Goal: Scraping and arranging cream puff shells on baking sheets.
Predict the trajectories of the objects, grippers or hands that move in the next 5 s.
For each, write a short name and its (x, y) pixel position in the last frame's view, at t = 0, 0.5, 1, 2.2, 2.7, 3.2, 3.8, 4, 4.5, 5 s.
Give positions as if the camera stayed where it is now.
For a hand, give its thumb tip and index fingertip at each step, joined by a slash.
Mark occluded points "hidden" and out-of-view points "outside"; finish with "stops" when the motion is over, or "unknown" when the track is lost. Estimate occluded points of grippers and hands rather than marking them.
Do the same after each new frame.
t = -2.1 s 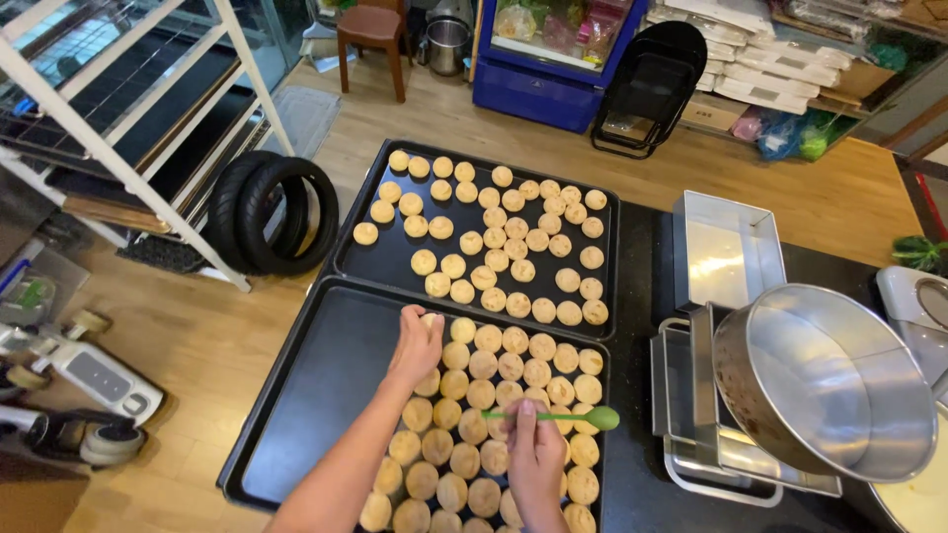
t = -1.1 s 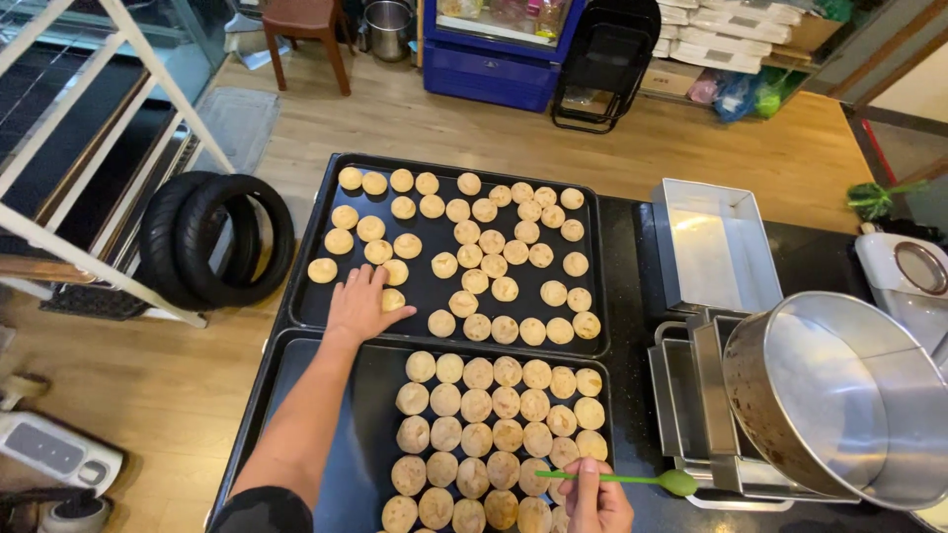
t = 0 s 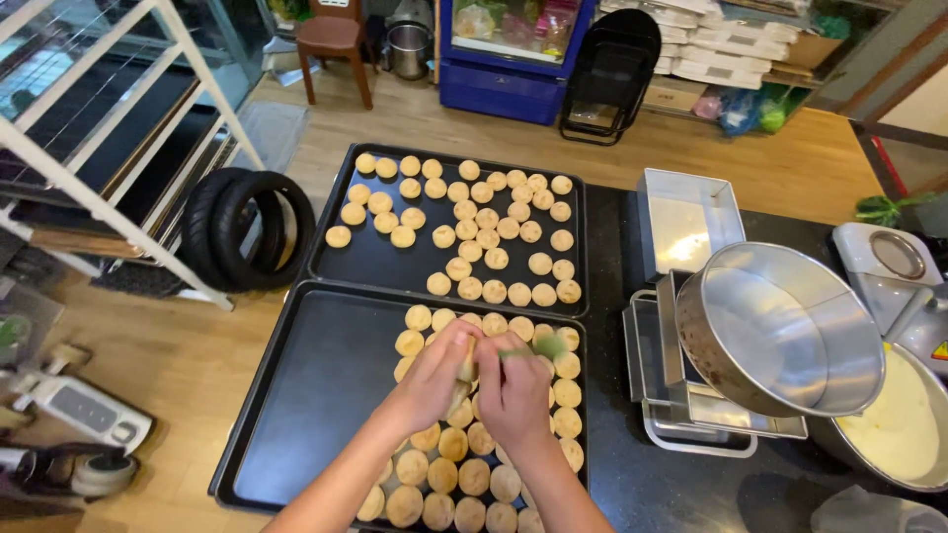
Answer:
green plastic spoon: (530, 349) (539, 419) (519, 419) (578, 410) (581, 424) (576, 297) (548, 365) (575, 334) (536, 398) (518, 378)
cream puff shell: (465, 349) (464, 364) (434, 375) (390, 310) stops
cream puff shell: (440, 344) (457, 404) (440, 400) (383, 338) stops
cream puff shell: (403, 235) (403, 235) (403, 235) (402, 242) (412, 269) (430, 316) (484, 375) (486, 384) (459, 386) (437, 387)
cream puff shell: (387, 222) (387, 222) (387, 222) (379, 226) (403, 245) (444, 278) (483, 328) (487, 341) (462, 346) (431, 353)
left hand: (458, 335)/(481, 342) (441, 339)/(476, 350) (404, 360)/(441, 356) (414, 253)/(383, 220) (406, 236)/(393, 224) (420, 270)/(456, 267) (478, 329)/(497, 317) (474, 334)/(505, 324) (439, 336)/(474, 325) (408, 349)/(437, 335)
right hand: (482, 347)/(476, 358) (478, 405)/(463, 410) (470, 400)/(455, 410) (549, 397)/(533, 408) (553, 401)/(537, 411) (530, 283)/(505, 291) (499, 337)/(491, 345) (536, 329)/(514, 342) (486, 386)/(471, 395) (479, 374)/(460, 387)

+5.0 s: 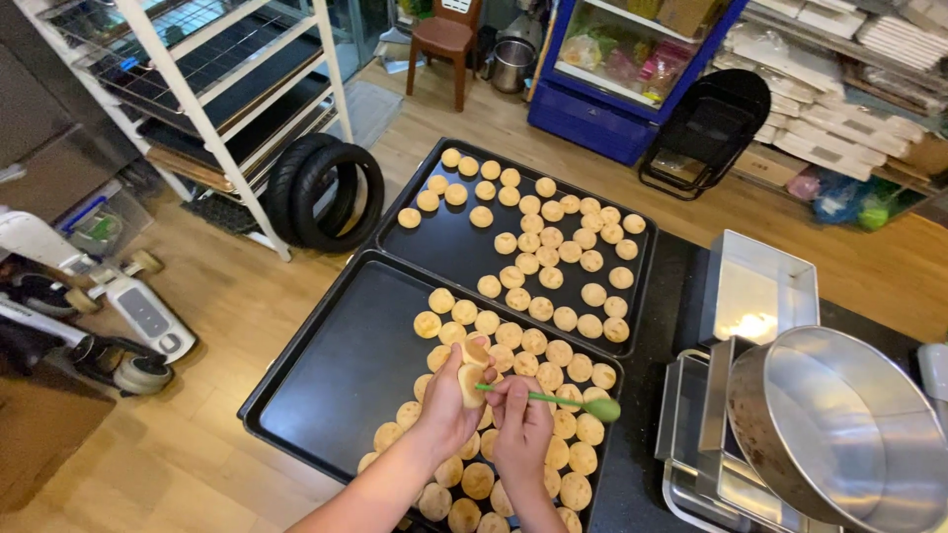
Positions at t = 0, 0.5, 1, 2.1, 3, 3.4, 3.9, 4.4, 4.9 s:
green plastic spoon: (554, 400) (536, 386) (568, 389) (655, 384) (643, 405) (606, 442) (586, 406) (554, 398) (544, 395)
cream puff shell: (472, 385) hidden hidden (406, 377) stops
cream puff shell: (477, 351) (408, 343) hidden (420, 352) stops
cream puff shell: (511, 277) (511, 277) (511, 277) (546, 315) (535, 364) (538, 360) (521, 361) (507, 356) (374, 383)
cream puff shell: (489, 286) (489, 286) (489, 286) (528, 346) (522, 402) (526, 397) (519, 400) hidden hidden
left hand: (455, 341)/(484, 336) (413, 344)/(396, 333) (477, 310)/(476, 280) (533, 288)/(559, 301) (533, 358)/(553, 349) (516, 338)/(547, 342) (502, 343)/(526, 348) (495, 346)/(511, 350) (392, 386)/(358, 377)
right hand: (517, 384)/(495, 391) (504, 378)/(488, 386) (537, 378)/(523, 383) (620, 358)/(594, 357) (601, 383)/(576, 382) (557, 407)/(536, 408) (544, 392)/(525, 400) (518, 386)/(503, 403) (517, 388)/(495, 396)

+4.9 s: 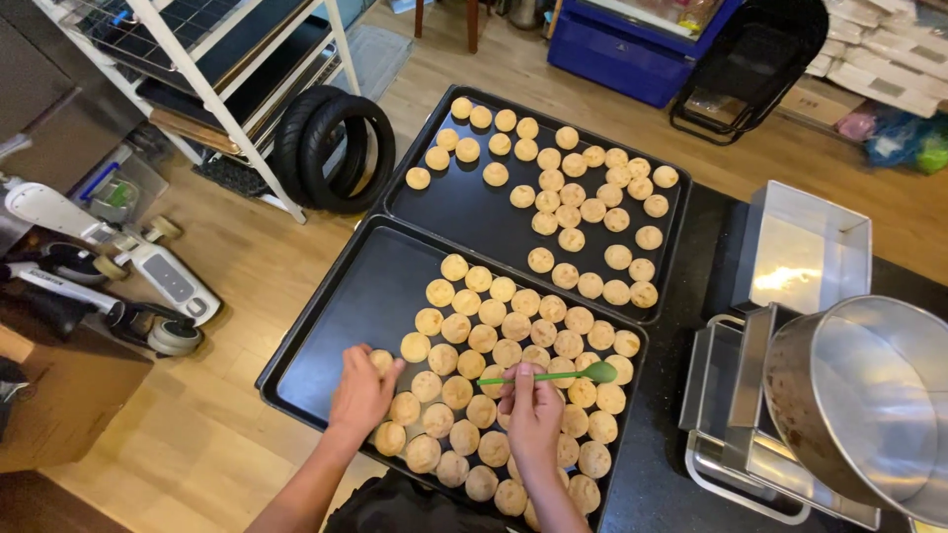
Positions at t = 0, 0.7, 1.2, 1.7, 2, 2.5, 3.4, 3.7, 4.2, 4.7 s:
green plastic spoon: (554, 376) (625, 388) (689, 480) (725, 381) (682, 386) (644, 407) (572, 399) (532, 406) (521, 406) (555, 402)
cream puff shell: (381, 361) hidden hidden hidden (396, 388) stops
cream puff shell: (541, 259) (541, 259) (564, 277) (596, 303) (585, 344) (562, 374) (499, 373) (475, 381) (346, 390) hidden
cream puff shell: (564, 275) (564, 275) (569, 245) (579, 338) (566, 389) (547, 416) (502, 412) hidden hidden hidden
left hand: (399, 363)/(365, 353) (519, 298)/(524, 268) (578, 261)/(575, 233) (580, 273)/(609, 293) (565, 311)/(603, 333) (540, 343)/(573, 359) (467, 352)/(504, 356) (449, 367)/(478, 368) (360, 384)/(335, 387) (351, 392)/(320, 399)
right hand: (525, 370)/(503, 377) (597, 375)/(573, 380) (663, 455)/(637, 452) (683, 345)/(650, 343) (624, 349)/(598, 358) (593, 379)/(572, 382) (531, 401)/(512, 408) (495, 413)/(487, 418) (488, 409)/(474, 420) (524, 404)/(507, 412)

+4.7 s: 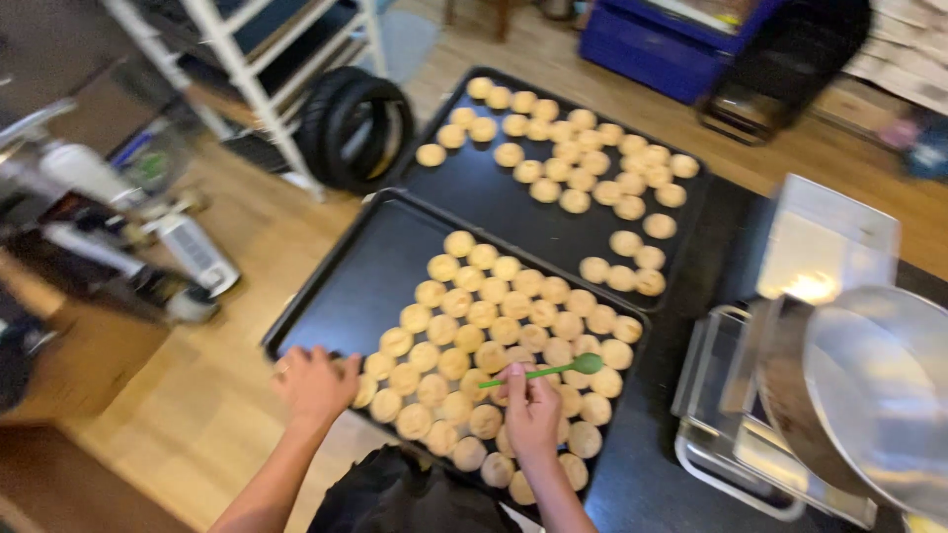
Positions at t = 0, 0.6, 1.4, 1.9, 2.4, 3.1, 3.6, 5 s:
green plastic spoon: (545, 372) (693, 481) (735, 414) (607, 397) (583, 417) (583, 383) (603, 345) (671, 397)
cream puff shell: (594, 269) (596, 280) (600, 301) (554, 338) (529, 340) hidden hidden (371, 351)
cream puff shell: (621, 277) (624, 289) (577, 331) (538, 381) (507, 380) hidden hidden (352, 372)
cream puff shell: (545, 190) (545, 190) (545, 190) (545, 190) (545, 190) (545, 190) (545, 190) (596, 318)
cream puff shell: (575, 200) (575, 200) (575, 200) (575, 200) (575, 200) (575, 200) (575, 200) (572, 364)
left hand: (354, 355)/(324, 362) (627, 303)/(633, 281) (589, 272)/(621, 296) (541, 320)/(573, 332) (511, 313)/(551, 324) (397, 310)/(386, 304) (438, 264)/(428, 240) (577, 286)/(617, 313)
right hand: (515, 372)/(499, 379) (655, 447)/(630, 441) (688, 363)/(652, 363) (568, 353)/(557, 352) (528, 381)/(514, 386) (548, 365)/(526, 372) (569, 330)/(551, 334) (620, 337)/(603, 333)

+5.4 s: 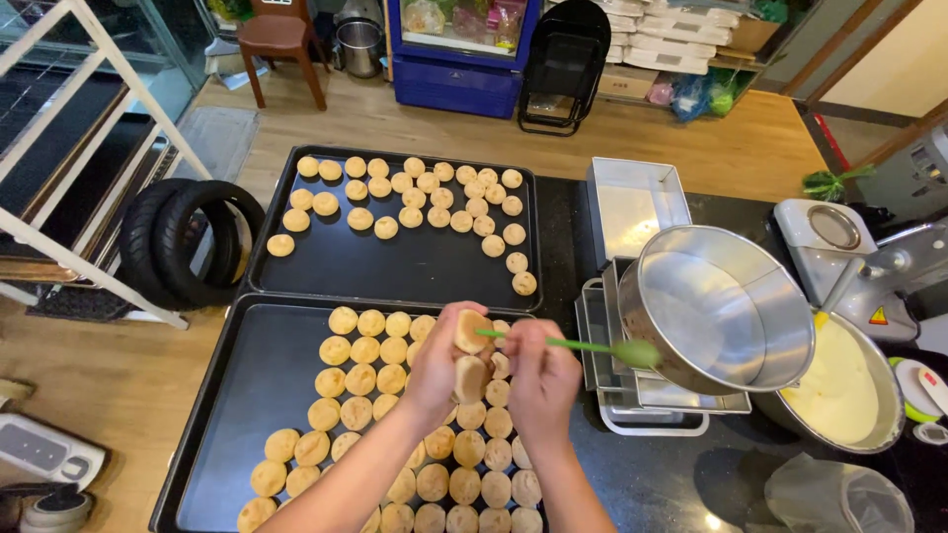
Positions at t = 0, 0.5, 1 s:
green plastic spoon: (575, 345) (523, 405) (485, 365)
cream puff shell: (472, 330) (459, 339) (436, 354)
left hand: (457, 314)/(485, 313) (437, 317)/(471, 320) (421, 334)/(451, 338)
right hand: (529, 330)/(506, 339) (475, 387)/(466, 392) (448, 377)/(438, 395)

